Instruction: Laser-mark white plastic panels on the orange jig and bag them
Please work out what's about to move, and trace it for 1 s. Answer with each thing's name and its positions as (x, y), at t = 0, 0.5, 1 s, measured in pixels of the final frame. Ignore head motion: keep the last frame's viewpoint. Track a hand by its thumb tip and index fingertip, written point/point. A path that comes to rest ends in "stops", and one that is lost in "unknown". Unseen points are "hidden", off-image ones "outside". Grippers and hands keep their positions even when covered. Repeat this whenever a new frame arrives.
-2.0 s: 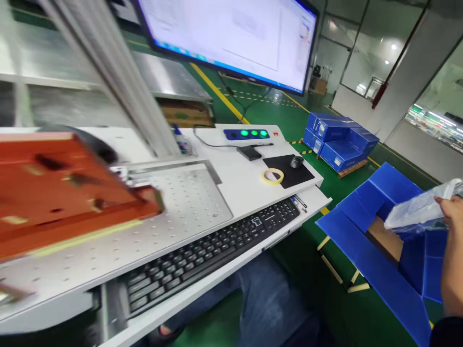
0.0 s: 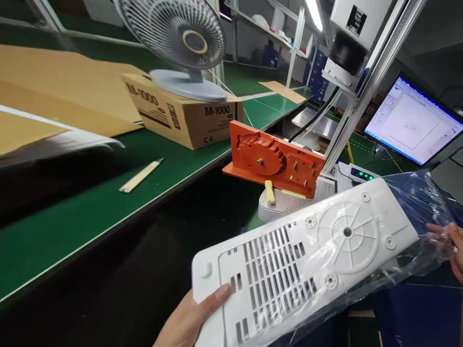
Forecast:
white vented plastic panel: (307, 260) (290, 249) (316, 213)
clear plastic bag: (402, 236) (397, 255) (390, 293)
left hand: (226, 285)/(232, 259) (213, 294)/(227, 269) (241, 288)/(269, 260)

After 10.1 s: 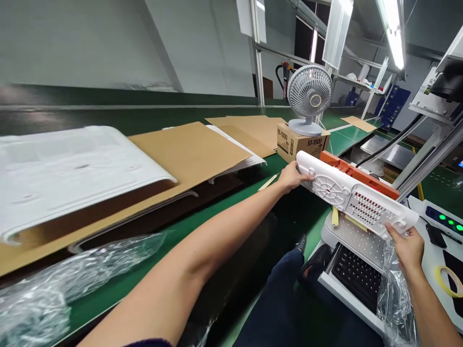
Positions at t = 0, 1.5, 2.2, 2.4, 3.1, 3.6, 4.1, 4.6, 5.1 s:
white vented plastic panel: (351, 196) (355, 187) (351, 189) stops
clear plastic bag: (396, 299) (391, 287) (393, 301) (397, 307) (401, 310) (404, 320) outside outside outside
left hand: (315, 179)/(304, 166) (322, 171)/(310, 161) (321, 172)/(309, 162) (322, 173)/(311, 151) (331, 171)/(331, 154) (330, 175)/(332, 154) (293, 246)/(291, 226) (294, 291)/(296, 278) (294, 291)/(295, 278)
right hand: (387, 222)/(396, 220) (385, 213)/(392, 214) (384, 214)/(391, 214) (385, 215)/(393, 216) (388, 216)/(395, 214) (389, 216)/(396, 214) (438, 318)/(429, 317) outside (416, 315)/(413, 307)

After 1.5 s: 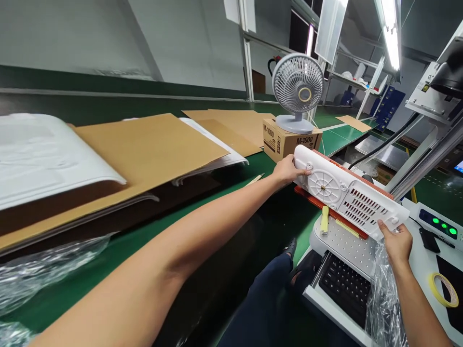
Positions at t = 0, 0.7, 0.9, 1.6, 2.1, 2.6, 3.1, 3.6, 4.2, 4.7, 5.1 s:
clear plastic bag: (385, 304) (387, 320) (392, 328) (396, 331) (399, 342) outside outside outside outside outside outside
left hand: (311, 173)/(299, 161) (310, 174)/(298, 162) (312, 174)/(299, 150) (321, 173)/(321, 155) (321, 178)/(323, 154) (278, 256)/(276, 233) (279, 306)/(281, 290) stops
right hand: (379, 220)/(386, 220) (378, 220)/(385, 220) (379, 222)/(388, 222) (382, 222)/(389, 220) (384, 222)/(391, 220) outside/(428, 345) outside (411, 334)/(408, 323) (406, 332)/(402, 326) (403, 332)/(402, 344) (402, 332)/(401, 345)

